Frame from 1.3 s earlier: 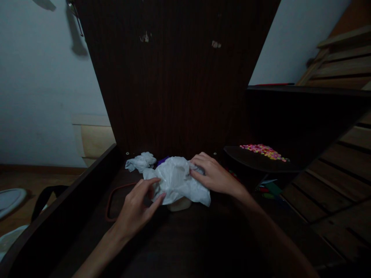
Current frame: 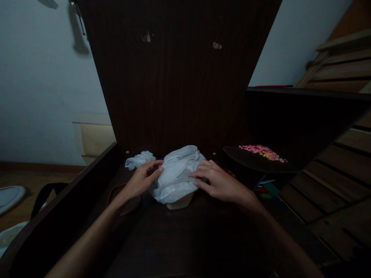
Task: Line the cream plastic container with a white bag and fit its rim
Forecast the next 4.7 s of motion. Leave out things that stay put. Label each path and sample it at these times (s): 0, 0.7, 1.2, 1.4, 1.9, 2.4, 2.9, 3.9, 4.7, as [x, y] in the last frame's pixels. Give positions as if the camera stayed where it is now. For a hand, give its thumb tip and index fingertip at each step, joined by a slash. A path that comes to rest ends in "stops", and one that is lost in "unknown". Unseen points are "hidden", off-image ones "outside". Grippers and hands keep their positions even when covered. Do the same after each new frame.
white plastic bag liner: [179, 176] [180, 185] [182, 185] [183, 185] [180, 187] [179, 185] [181, 187] stops
left hand: [163, 169]/[165, 164] [159, 162]/[159, 161] [162, 158]/[166, 160] [165, 162]/[166, 165] [169, 173]/[167, 175] [160, 158]/[162, 157] [168, 163]/[173, 167] [173, 165]/[174, 162] [167, 170]/[168, 165]
right hand: [194, 183]/[187, 180] [216, 206]/[214, 215] [197, 170]/[193, 162] [194, 165]/[191, 164] [189, 171]/[190, 168] [195, 170]/[202, 175] [197, 195]/[201, 202] [188, 167]/[185, 165] [189, 158]/[186, 160]

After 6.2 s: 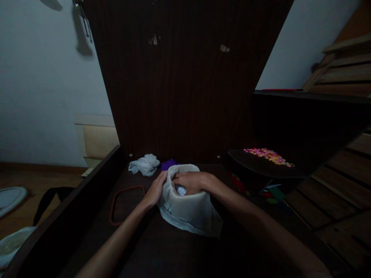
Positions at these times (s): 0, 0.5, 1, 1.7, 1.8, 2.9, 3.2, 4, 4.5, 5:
left hand: [166, 172]/[174, 173] [168, 178]/[166, 167] [174, 182]/[169, 167] [173, 171]/[171, 162] [173, 171]/[172, 163] [176, 184]/[173, 170] [185, 196]/[177, 176] [173, 170]/[175, 167] [174, 171]/[179, 171] [176, 171]/[179, 171]

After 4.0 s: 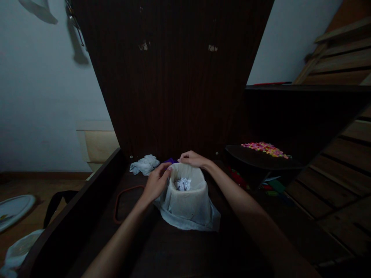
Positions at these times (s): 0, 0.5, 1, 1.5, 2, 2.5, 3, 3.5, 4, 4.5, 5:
left hand: [171, 168]/[173, 165] [172, 169]/[177, 168] [174, 169]/[178, 169] [176, 168]/[181, 163] [176, 169]/[183, 164] [178, 171]/[189, 166] [192, 163]/[199, 159] [175, 149]/[179, 150] [185, 198]/[172, 175] [183, 198]/[179, 186] [192, 204]/[169, 169]
right hand: [176, 161]/[180, 165] [178, 163]/[181, 164] [191, 158]/[189, 161] [198, 165]/[204, 172] [206, 174]/[211, 182] [195, 181]/[187, 173] [196, 181]/[186, 167] [191, 171]/[187, 158] [185, 167]/[180, 164] [190, 167]/[183, 163] [196, 179]/[188, 171]

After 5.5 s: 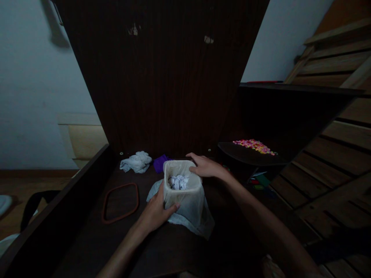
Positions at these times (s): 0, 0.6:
left hand: [178, 203]/[170, 177] [166, 208]/[162, 191]
right hand: [190, 170]/[184, 160] [189, 212]/[198, 203]

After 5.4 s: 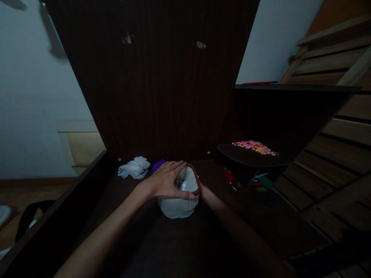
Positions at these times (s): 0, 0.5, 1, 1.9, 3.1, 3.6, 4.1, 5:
white plastic bag liner: [180, 199] [179, 199] [177, 194] [181, 194] [193, 180] [194, 163] stops
cream plastic container: hidden hidden [177, 195] [181, 194] [193, 180] [195, 163] stops
brown square rim: [182, 180] [181, 180] [178, 180] [182, 180] [193, 167] [195, 153] stops
left hand: [192, 199]/[189, 165] [192, 200]/[188, 166] [160, 176]/[157, 159] [162, 186]/[165, 171] [175, 164]/[178, 156] unknown

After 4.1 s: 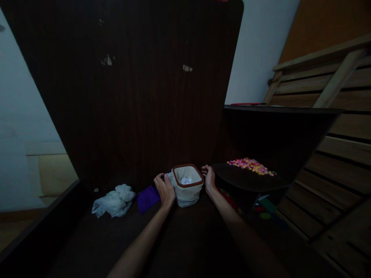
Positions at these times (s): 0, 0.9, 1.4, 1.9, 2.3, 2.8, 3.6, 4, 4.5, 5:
left hand: [164, 175]/[165, 175] [141, 248]/[146, 234] [143, 266]/[149, 237] stops

